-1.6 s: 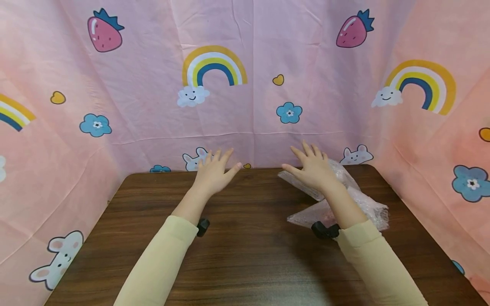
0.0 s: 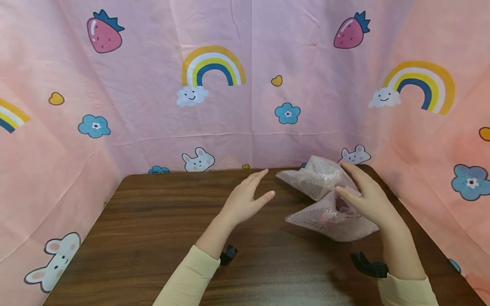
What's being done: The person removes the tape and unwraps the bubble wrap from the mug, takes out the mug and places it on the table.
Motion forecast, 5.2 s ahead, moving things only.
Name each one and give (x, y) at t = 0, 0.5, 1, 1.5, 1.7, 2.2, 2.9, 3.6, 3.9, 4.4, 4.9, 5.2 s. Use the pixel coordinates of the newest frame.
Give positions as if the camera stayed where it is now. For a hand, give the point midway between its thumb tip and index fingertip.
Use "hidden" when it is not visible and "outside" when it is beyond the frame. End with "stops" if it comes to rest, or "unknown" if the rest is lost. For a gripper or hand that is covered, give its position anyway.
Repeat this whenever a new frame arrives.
left hand: (265, 180) (277, 189) (291, 198) (299, 202) (303, 203) (311, 209) (319, 215) (321, 214) (321, 214) (320, 214) (318, 212) (313, 210)
right hand: (330, 174) (342, 184) (348, 192) (351, 197) (351, 199) (351, 204) (351, 206) (349, 207) (348, 206) (347, 206) (346, 204) (341, 202)

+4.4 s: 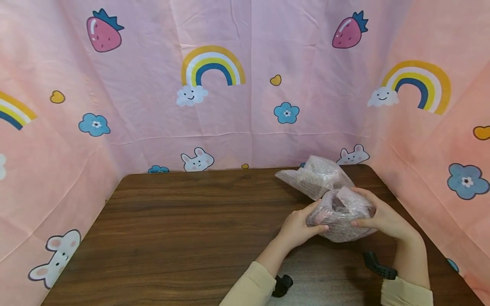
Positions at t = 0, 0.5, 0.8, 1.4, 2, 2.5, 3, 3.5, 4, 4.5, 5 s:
bubble wrap sheet: (341, 216) (340, 213) (335, 211) (317, 206) (297, 203) (286, 204) (274, 206) (266, 208) (261, 208) (262, 208) (265, 206)
left hand: (317, 212) (315, 210) (310, 207) (293, 204) (273, 201) (263, 201) (252, 204) (245, 205) (240, 206) (240, 206) (241, 198)
right hand: (344, 204) (342, 202) (338, 200) (319, 196) (299, 193) (289, 194) (277, 198) (269, 199) (264, 199) (265, 200) (267, 194)

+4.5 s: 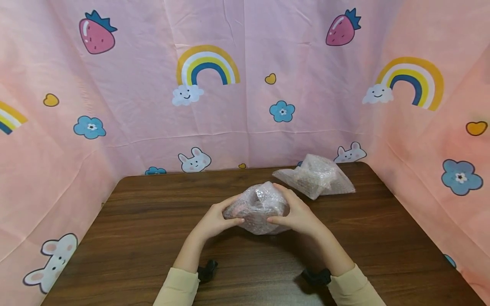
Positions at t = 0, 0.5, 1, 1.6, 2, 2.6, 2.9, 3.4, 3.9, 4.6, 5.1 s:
left hand: (237, 207) (238, 199) (246, 201) stops
right hand: (262, 200) (264, 194) (257, 203) (257, 206) (257, 206) (265, 196) (265, 192) (267, 186) (273, 186) (275, 190) (270, 198)

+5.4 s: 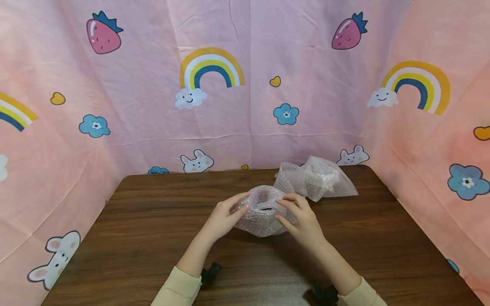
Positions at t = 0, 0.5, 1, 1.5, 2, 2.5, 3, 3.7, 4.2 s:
bubble wrap sheet: (265, 209) (264, 209) (263, 209) (263, 209) (263, 209) (264, 208) (263, 207) (262, 200) (261, 199)
left hand: (243, 200) (244, 198) (243, 196) (242, 194) (240, 192) (237, 188) (233, 185) (216, 181) (214, 189)

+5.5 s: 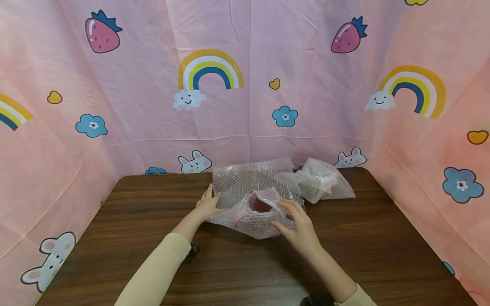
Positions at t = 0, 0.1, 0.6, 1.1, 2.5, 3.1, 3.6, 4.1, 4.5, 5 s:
bubble wrap sheet: (258, 201) (258, 201) (258, 201) (257, 201) (257, 202) (258, 203) (258, 203) (258, 205) (259, 208) (260, 211)
left hand: (216, 201) (217, 201) (215, 199) (216, 197) (225, 205) (227, 208) (225, 210) (221, 211) (216, 215) (210, 222)
right hand: (267, 213) (267, 212) (273, 208) (282, 202) (283, 204) (286, 207) (290, 209) (294, 215) (295, 223) (299, 227)

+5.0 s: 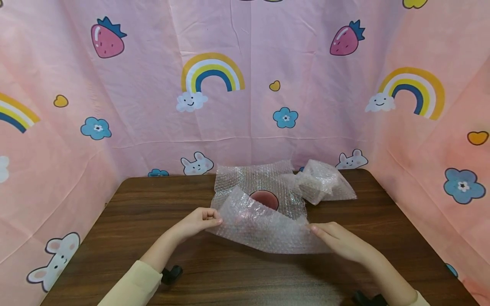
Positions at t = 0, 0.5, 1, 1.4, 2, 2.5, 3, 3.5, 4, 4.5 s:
bubble wrap sheet: (261, 212) (261, 217) (261, 227) (262, 237) (263, 238) (262, 236) (261, 234) stops
pink patterned mug: (263, 213) (263, 213) (263, 213) (263, 213) (263, 213) (261, 211) (260, 207) stops
left hand: (212, 223) (207, 218) (215, 219) (218, 222) (220, 231) unknown
right hand: (300, 227) (299, 230) (293, 224) (288, 231) (287, 237) (286, 236) (285, 231) (285, 231) unknown

